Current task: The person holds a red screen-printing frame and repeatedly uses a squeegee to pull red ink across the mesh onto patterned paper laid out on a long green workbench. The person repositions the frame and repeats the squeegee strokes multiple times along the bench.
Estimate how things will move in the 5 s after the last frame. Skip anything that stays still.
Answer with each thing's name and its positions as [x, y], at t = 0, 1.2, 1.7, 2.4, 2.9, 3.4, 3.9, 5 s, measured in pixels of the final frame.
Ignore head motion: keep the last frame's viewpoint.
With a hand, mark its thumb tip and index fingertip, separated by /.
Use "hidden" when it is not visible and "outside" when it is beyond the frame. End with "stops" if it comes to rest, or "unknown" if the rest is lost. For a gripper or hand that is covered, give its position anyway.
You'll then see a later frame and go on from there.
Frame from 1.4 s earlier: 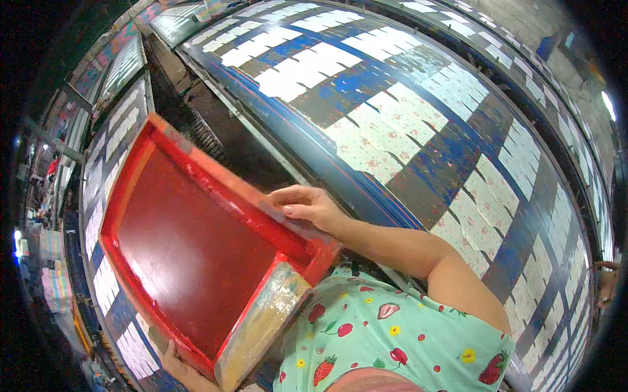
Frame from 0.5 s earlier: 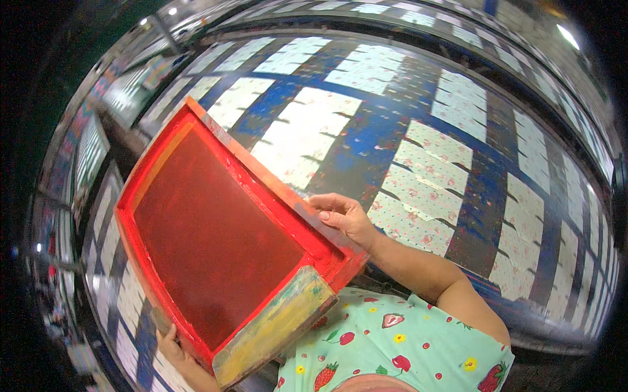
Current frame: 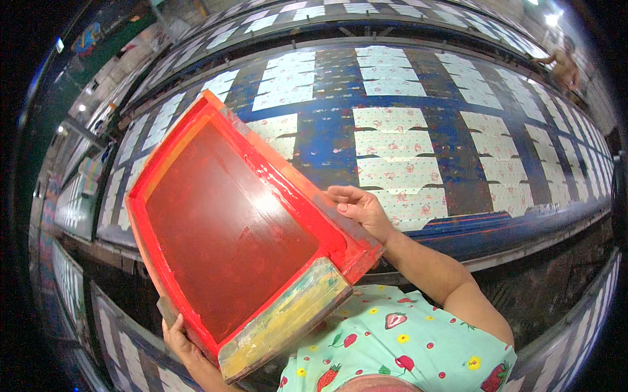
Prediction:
red screen-printing frame: [231, 227] [150, 213] [130, 203] [112, 217] [102, 222] [87, 224] [88, 220] [80, 213]
left hand: [181, 316]/[170, 304] [123, 267]/[116, 255] [117, 235]/[114, 226] [100, 245]/[97, 238] [96, 250]/[94, 244] [85, 249]/[84, 245] [81, 247]/[79, 242] [77, 232]/[76, 226]
right hand: [337, 209]/[327, 190] [253, 207]/[250, 188] [192, 206]/[195, 187] [160, 207]/[169, 189] [133, 214]/[141, 197] [104, 217]/[110, 204] [114, 217]/[121, 205] [91, 220]/[96, 210]

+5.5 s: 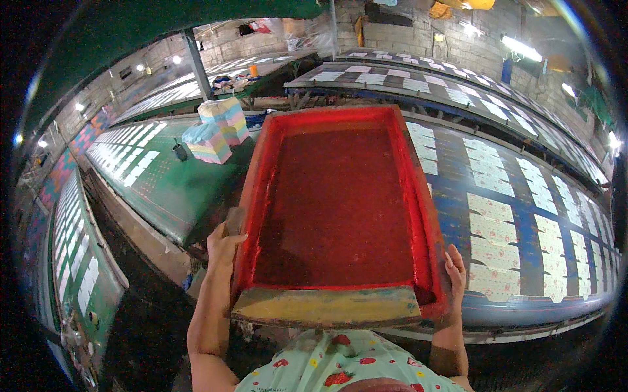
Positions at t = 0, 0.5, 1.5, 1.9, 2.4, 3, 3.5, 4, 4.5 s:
red screen-printing frame: [336, 211] [270, 195] [239, 169] [282, 148] [330, 109] [322, 80] [306, 68] [305, 62] [310, 62]
left hand: [244, 236]/[236, 217] [207, 218]/[205, 204] [208, 179]/[210, 169] [255, 156]/[259, 148] [302, 119]/[302, 110] [295, 94]/[293, 91] [283, 85]/[279, 84] [287, 76]/[282, 75] [290, 67]/[286, 66]
right hand: [448, 263]/[447, 246] [377, 250]/[383, 233] [293, 216]/[310, 205] [321, 240]/[343, 217] [359, 170]/[376, 157] [370, 92]/[376, 87] [349, 64]/[351, 62] [346, 57]/[347, 56] [353, 66]/[354, 63]

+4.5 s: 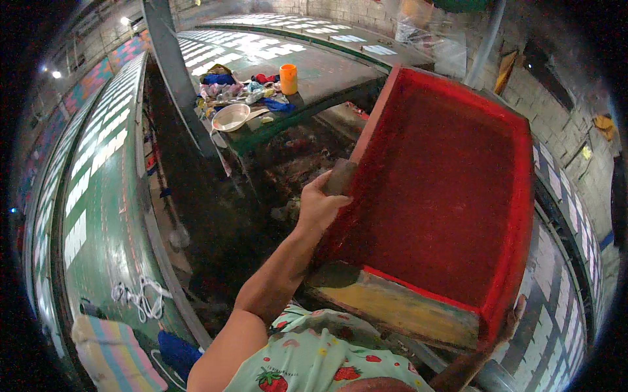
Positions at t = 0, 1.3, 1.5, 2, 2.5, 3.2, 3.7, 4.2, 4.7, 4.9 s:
red screen-printing frame: [432, 206] [397, 124] [408, 104] [399, 70] [388, 50] [373, 49] [350, 46] [348, 51] [339, 49] [329, 45]
left hand: [350, 198]/[343, 170] [348, 106]/[350, 99] [364, 91]/[363, 83] [355, 68]/[354, 65] [355, 54]/[350, 53] [354, 60]/[346, 60] [364, 72]/[355, 72] [390, 79]/[389, 84] [391, 69]/[398, 73] [375, 59]/[378, 62]
right hand: [506, 320]/[519, 302] [449, 248]/[470, 238] [455, 198]/[472, 190] [449, 104]/[453, 101] [437, 69]/[438, 66] [406, 55]/[401, 53] [370, 40]/[361, 41] [354, 38]/[345, 45] [331, 39]/[323, 44] [323, 37]/[314, 43]

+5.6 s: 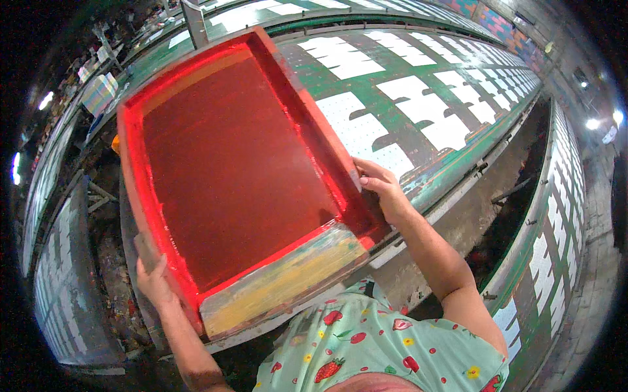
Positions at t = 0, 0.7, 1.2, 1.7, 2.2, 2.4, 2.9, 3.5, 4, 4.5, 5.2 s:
red screen-printing frame: [237, 178] [331, 150] [351, 143] [344, 154] [348, 154] [347, 156] [349, 159] [340, 154] [331, 154] [335, 157] [346, 152]
wooden squeegee: [285, 280] [285, 280] [285, 280] [389, 220] [391, 212] [393, 204] [394, 212] [324, 123] [295, 86] [301, 94] [377, 186]
left hand: [162, 257]/[144, 247] [263, 220]/[242, 209] [287, 206]/[266, 196] [291, 204]/[271, 196] [295, 198]/[273, 195] [296, 195]/[272, 194] [294, 193]/[274, 193] [279, 207]/[270, 206] [275, 211]/[269, 216] [275, 210]/[270, 216] [277, 195]/[268, 197]
right hand: [361, 180]/[348, 160] [424, 149]/[411, 141] [435, 147]/[422, 139] [423, 222]/[412, 211] [404, 208]/[387, 204] [404, 199]/[391, 196] [411, 212]/[392, 203] [334, 120]/[323, 117] [306, 82]/[295, 82] [310, 93]/[303, 89] [389, 184]/[379, 181]

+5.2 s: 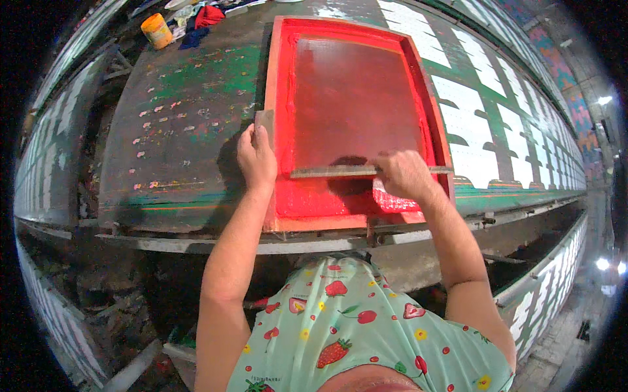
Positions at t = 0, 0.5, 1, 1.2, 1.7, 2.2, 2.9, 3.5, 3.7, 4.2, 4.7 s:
red screen-printing frame: [356, 118] [358, 123] [371, 121] [362, 118] [360, 122] [387, 115] [464, 127] [467, 131] [472, 136] [468, 136] [466, 132]
wooden squeegee: [369, 171] [363, 209] [368, 210] [368, 210] [368, 210] [368, 210] [368, 210] [368, 210] [368, 210] [472, 198] [477, 199]
left hand: [260, 126]/[254, 124] [271, 132]/[248, 122] [258, 140]/[244, 137] [254, 140]/[245, 140] [257, 147]/[245, 144] [262, 135]/[254, 128] [405, 143]/[396, 135] [411, 146]/[404, 140] [412, 147]/[404, 142] [426, 139]/[405, 128] [430, 137]/[408, 124]
right hand: [382, 175]/[373, 166] [363, 238]/[368, 204] [454, 202]/[453, 191] [443, 199]/[441, 189] [442, 201]/[439, 196] [463, 190]/[456, 185] [505, 187]/[501, 183] [508, 190]/[505, 184] [512, 190]/[513, 180] [491, 213]/[490, 205] [491, 209]/[488, 198]

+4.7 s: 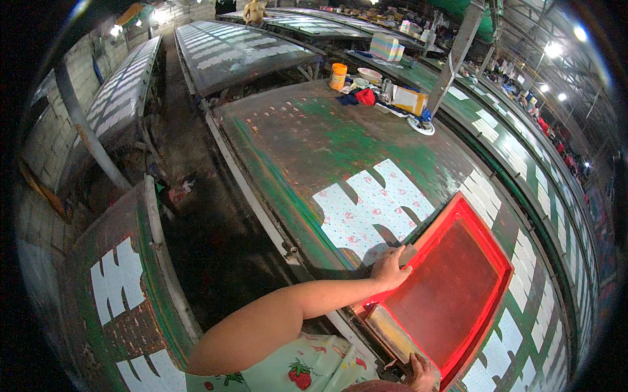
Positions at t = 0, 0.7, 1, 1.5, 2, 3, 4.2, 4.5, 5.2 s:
red screen-printing frame: [444, 289] [443, 287] [444, 288] [444, 290] [443, 287] [452, 290] [452, 288] [452, 291] [484, 339]
wooden squeegee: [400, 341] [424, 339] [424, 339] [417, 345] [422, 348] [431, 313] [459, 275] [427, 322] [396, 336]
left hand: [409, 267]/[401, 245] [411, 266]/[403, 245] [410, 265]/[403, 245] [409, 265]/[403, 245] [410, 265]/[403, 246] [398, 254]/[396, 244] [391, 255]/[388, 242] [393, 246]/[390, 233] outside
right hand: [408, 369]/[413, 356] [429, 354]/[432, 340] [432, 355]/[434, 338] [420, 355]/[421, 341] [425, 359]/[423, 345] [438, 320]/[440, 303] [469, 280]/[468, 276] [435, 328]/[435, 316] [415, 378]/[432, 366]

